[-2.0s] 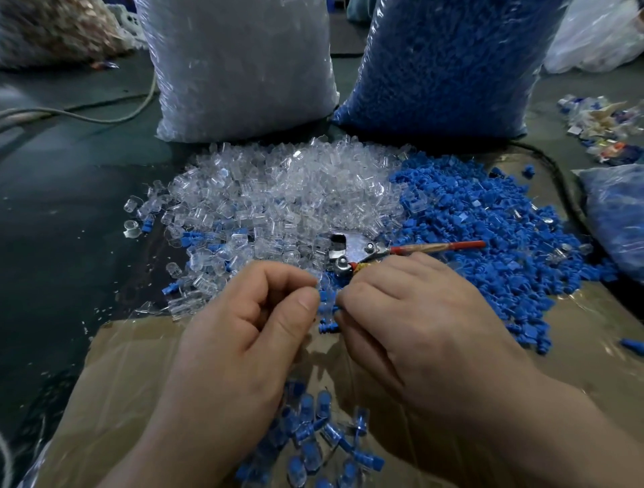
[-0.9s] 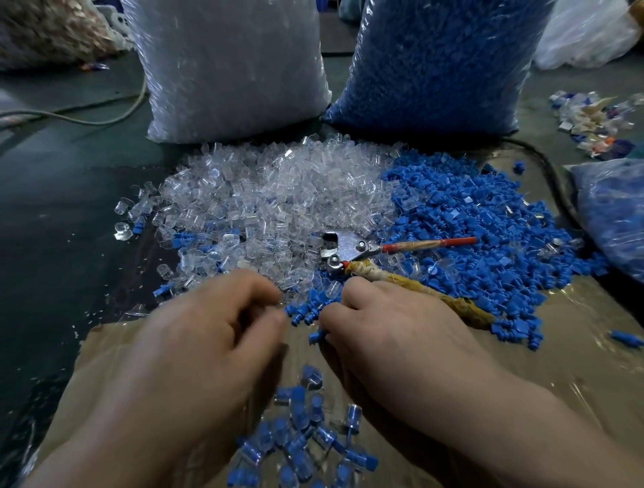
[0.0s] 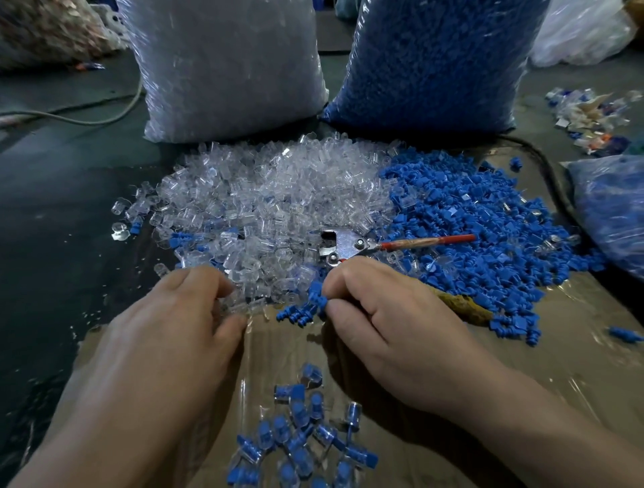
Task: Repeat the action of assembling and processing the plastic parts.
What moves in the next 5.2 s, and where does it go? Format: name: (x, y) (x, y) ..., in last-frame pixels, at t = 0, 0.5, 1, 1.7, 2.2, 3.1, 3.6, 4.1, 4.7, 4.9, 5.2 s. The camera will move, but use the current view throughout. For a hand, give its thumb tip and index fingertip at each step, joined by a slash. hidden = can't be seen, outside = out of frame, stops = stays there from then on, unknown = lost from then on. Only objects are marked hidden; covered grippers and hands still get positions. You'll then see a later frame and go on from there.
pliers with red and yellow-taped handles: (366, 249) (366, 249) (366, 249) (366, 249) (366, 249) (369, 257) (380, 225) (347, 291) (351, 293) (356, 287) (362, 255)
small blue plastic plug: hidden (303, 313) (331, 300) (326, 315) (321, 306) (308, 315) (300, 302) (285, 294) (283, 285) (283, 286) hidden
small clear plastic cap: (225, 305) (260, 279) (304, 298) (319, 310) (318, 311) (305, 304) (300, 291) (293, 283) (283, 274) (283, 276) hidden
left hand: (249, 306)/(237, 289) (269, 293)/(257, 261) (299, 324)/(300, 285) (316, 327)/(316, 302) (319, 338)/(326, 296) (327, 343)/(302, 306) (300, 328)/(291, 297) (292, 303)/(279, 278) (288, 304)/(283, 276) (289, 298)/(276, 278) (303, 316)/(311, 293)
right hand: (323, 300)/(331, 316) (309, 307)/(314, 322) (341, 306)/(339, 313) (335, 317)/(342, 330) (324, 316)/(332, 313) (375, 310)/(376, 229) (402, 260)/(399, 214) (373, 326)/(354, 262) (372, 327)/(355, 280) (376, 317)/(367, 270) (369, 290)/(378, 239)

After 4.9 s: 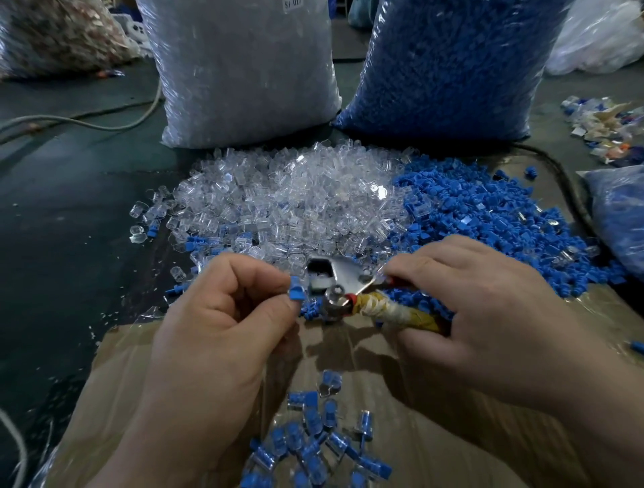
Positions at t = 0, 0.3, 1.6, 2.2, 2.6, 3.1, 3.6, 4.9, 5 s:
pliers with red and yellow-taped handles: (370, 296) (376, 263) (380, 257) stops
small blue plastic plug: (297, 293) hidden hidden (339, 377) stops
small clear plastic cap: (297, 283) hidden (306, 328) (325, 378) stops
small blue plastic plug: hidden hidden hidden hidden hidden hidden (345, 312) (321, 325) (322, 325)
small clear plastic cap: hidden hidden hidden hidden (272, 319) (282, 321) (290, 319) (314, 325) (314, 319)
left hand: (303, 305)/(290, 285) (316, 324)/(324, 301) (313, 336)/(297, 331) (287, 324)/(273, 311) (295, 343)/(286, 306) (289, 333)/(304, 298) (296, 331)/(301, 305) (325, 342)/(325, 282) (320, 343)/(321, 289)
right hand: (389, 327)/(380, 279) (382, 298)/(390, 247) (326, 336)/(329, 308) (331, 323)/(329, 315) (330, 326)/(331, 317) (347, 307)/(339, 302) (351, 314)/(336, 310) (328, 339)/(310, 313) (328, 333)/(313, 310)

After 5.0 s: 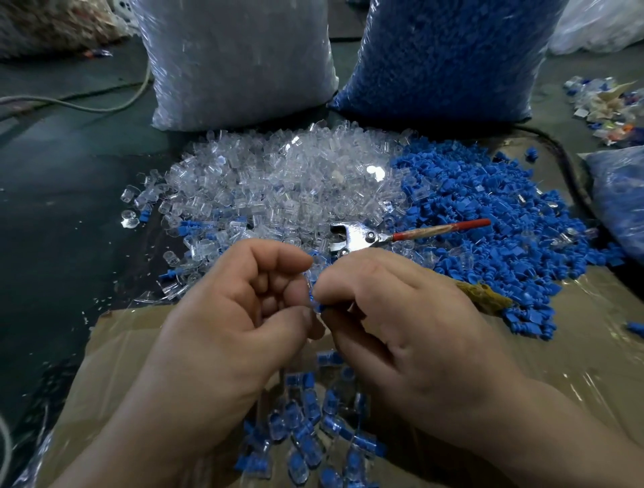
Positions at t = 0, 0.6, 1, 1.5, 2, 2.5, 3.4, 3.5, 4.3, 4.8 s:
pliers with red and yellow-taped handles: (376, 239) (376, 239) (376, 239) (373, 248) (375, 230) (362, 274) (371, 254) (367, 249) (376, 245) (376, 245)
small blue plastic plug: (319, 306) (323, 283) (312, 290) (309, 286) (299, 274) (294, 270) hidden hidden (341, 302) (321, 351)
small clear plastic cap: (311, 300) (318, 285) (310, 281) (308, 276) (298, 264) (294, 259) hidden hidden hidden hidden
left hand: (317, 325)/(318, 270) (334, 311)/(326, 285) (335, 309)/(305, 287) (302, 300)/(301, 292) (301, 291)/(291, 277) (288, 289)/(282, 270) (316, 306)/(316, 285) (314, 302)/(314, 280) (339, 310)/(338, 308) (333, 364)/(323, 346)
right hand: (325, 313)/(310, 291) (333, 295)/(325, 288) (346, 301)/(342, 210) (379, 283)/(375, 226) (387, 257)/(397, 213) (376, 311)/(363, 255) (370, 286)/(374, 235) (366, 280)/(374, 237) (340, 307)/(358, 341) (327, 328)/(332, 317)

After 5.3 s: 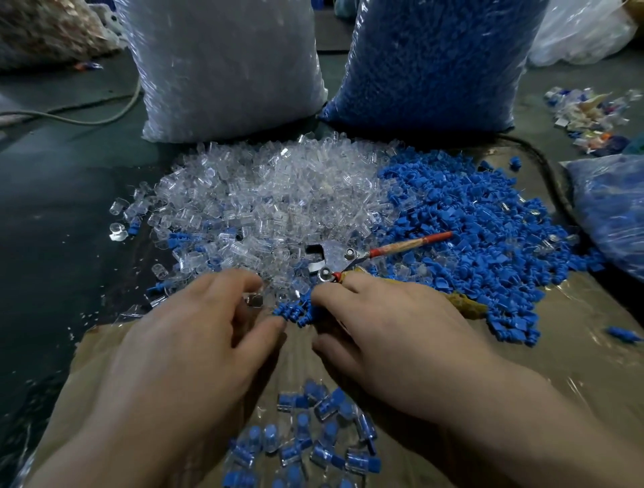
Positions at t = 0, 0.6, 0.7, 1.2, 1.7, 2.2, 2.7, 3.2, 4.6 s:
small blue plastic plug: hidden (289, 312) (288, 307) (281, 306) (267, 291) (259, 286) hidden hidden hidden
small blue plastic plug: hidden hidden hidden hidden hidden (322, 296) (340, 271) (335, 290) (322, 299)
small clear plastic cap: hidden hidden hidden hidden hidden (279, 275) (256, 261) (307, 290) (310, 298)
left hand: (297, 313)/(279, 285) (296, 320)/(287, 303) (290, 314)/(287, 301) (292, 314)/(288, 304) (288, 298)/(281, 261) (283, 286)/(287, 261) (248, 274)/(246, 251) (305, 313)/(307, 282) (316, 327)/(316, 304)
right hand: (297, 334)/(304, 304) (305, 306)/(319, 304) (311, 305)/(319, 302) (311, 305)/(331, 306) (318, 310)/(314, 300) (318, 299)/(327, 300) (343, 282)/(338, 266) (335, 305)/(314, 282) (329, 303)/(326, 306)

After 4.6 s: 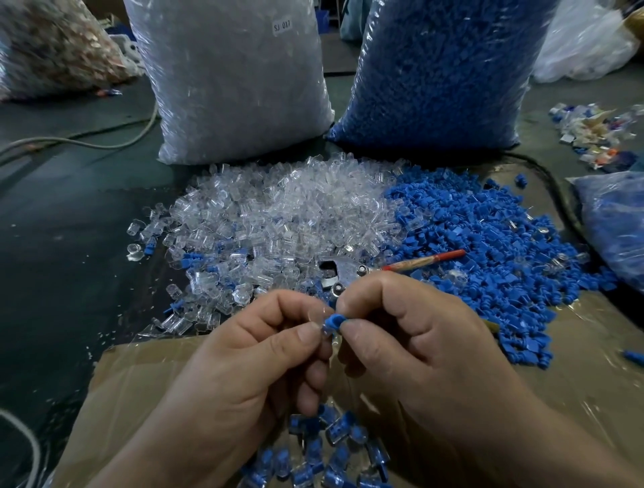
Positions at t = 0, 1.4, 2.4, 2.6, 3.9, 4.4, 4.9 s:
pliers with red and yellow-taped handles: (364, 270) (366, 283) (354, 304) (355, 303) (362, 279) stops
small blue plastic plug: (334, 323) (314, 325) (288, 303) (291, 304) hidden (325, 334) hidden
small clear plastic cap: (323, 324) (313, 315) (289, 291) (291, 293) hidden hidden hidden
left hand: (331, 354)/(329, 328) (309, 340)/(308, 328) (289, 319)/(285, 296) (290, 321)/(287, 297) (314, 330)/(318, 315) (314, 324)/(310, 344) (306, 382)/(302, 363)
right hand: (341, 327)/(339, 330) (388, 310)/(389, 234) (382, 339)/(370, 281) (378, 341)/(368, 279) (327, 337)/(343, 321) (323, 343)/(342, 359) (319, 352)/(343, 334)

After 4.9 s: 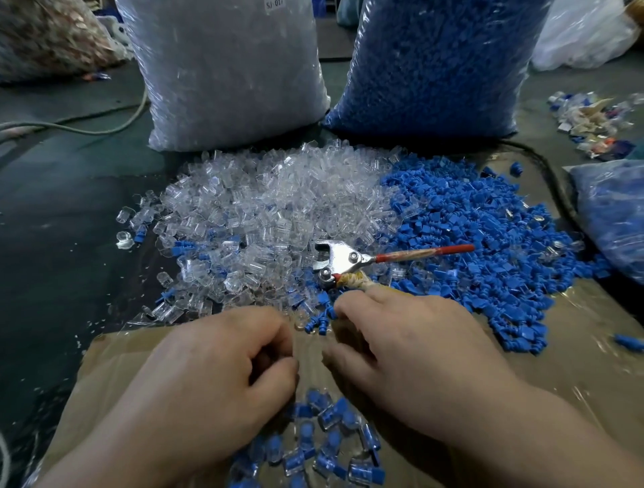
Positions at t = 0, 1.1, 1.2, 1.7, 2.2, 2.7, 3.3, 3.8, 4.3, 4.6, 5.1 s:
small blue plastic plug: hidden hidden hidden hidden hidden (341, 315) (329, 309) (326, 317) (307, 310) (297, 306) (294, 301)
small clear plastic cap: hidden (308, 332) (306, 331) (307, 330) (306, 307) (295, 308) (313, 312) (315, 314) (311, 315) (298, 297) (296, 293)
left hand: (298, 369)/(295, 351) (326, 351)/(322, 315) (323, 359)/(316, 312) (320, 340)/(311, 331) (314, 331)/(301, 274) (291, 326)/(300, 291) (320, 334)/(309, 306) (324, 343)/(317, 310) (317, 338)/(318, 306) (299, 317)/(292, 298) (293, 326)/(292, 295)
right hand: (312, 339)/(337, 322) (352, 327)/(365, 313) (329, 337)/(334, 317) (318, 328)/(319, 319) (332, 322)/(331, 317) (344, 311)/(329, 306) (331, 317)/(323, 299) (321, 327)/(323, 321) (326, 322)/(312, 312) (358, 306)/(363, 227) (371, 306)/(367, 232)

